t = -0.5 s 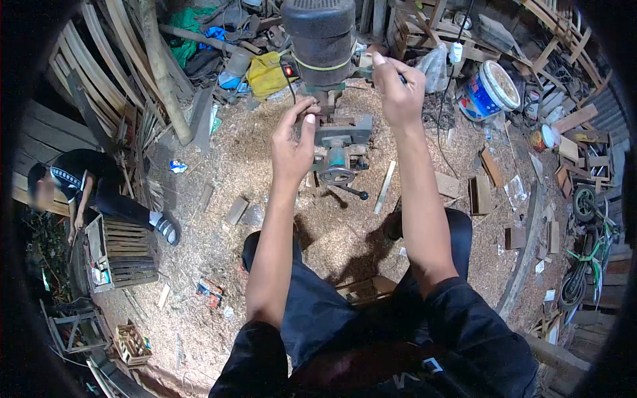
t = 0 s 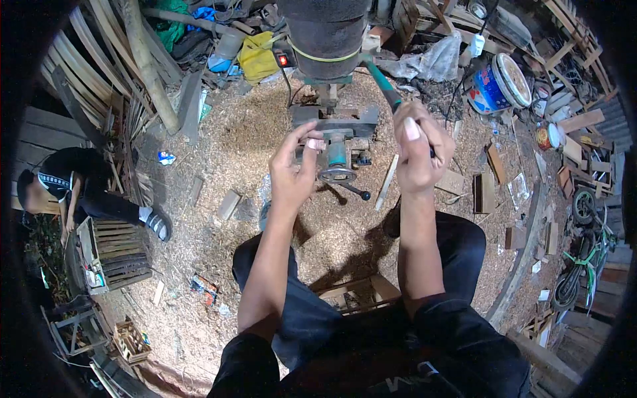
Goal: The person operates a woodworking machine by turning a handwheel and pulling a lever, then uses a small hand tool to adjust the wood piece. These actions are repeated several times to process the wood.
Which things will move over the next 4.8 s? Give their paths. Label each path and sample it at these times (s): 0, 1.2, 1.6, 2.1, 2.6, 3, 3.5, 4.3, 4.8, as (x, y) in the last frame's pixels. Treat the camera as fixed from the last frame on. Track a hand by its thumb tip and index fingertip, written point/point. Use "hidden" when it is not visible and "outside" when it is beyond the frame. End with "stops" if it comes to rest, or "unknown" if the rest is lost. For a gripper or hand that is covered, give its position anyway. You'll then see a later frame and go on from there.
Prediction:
green machine lever with black grip: (392, 98) (393, 98) (387, 119) (381, 116) (382, 93) outside (378, 6) (378, 6) outside
left hand: (311, 142)/(312, 124) (331, 172)/(328, 163) (327, 170)/(329, 165) (330, 166)/(329, 166) (327, 190)/(321, 170) (323, 182)/(318, 164) (333, 196)/(321, 168) (324, 189)/(323, 168) (304, 4)/outside
right hand: (401, 125)/(408, 143) (385, 131)/(400, 132) (377, 165)/(390, 149) (374, 173)/(390, 146) (389, 137)/(376, 130) outside (360, 192)/(369, 192) (369, 185)/(377, 189) outside

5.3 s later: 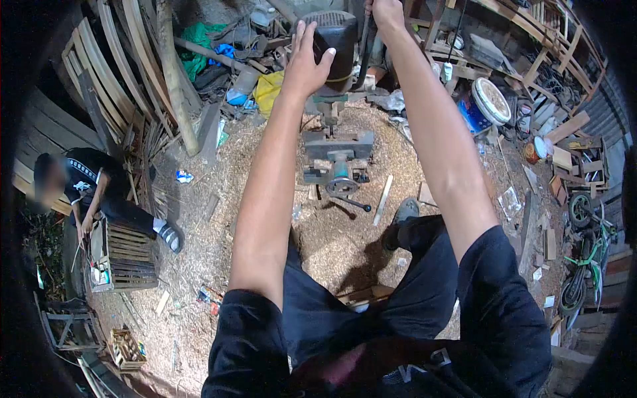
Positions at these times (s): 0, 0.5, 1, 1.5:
green machine lever with black grip: (366, 35) (375, 86) (374, 90) (373, 112)
left hand: (333, 49)/(312, 22) (340, 108)/(329, 90) (332, 127)/(330, 110) (324, 150)/(325, 137)
right hand: outside/(368, 4) (386, 66)/(380, 84) (376, 82)/(376, 99) (379, 121)/(379, 131)

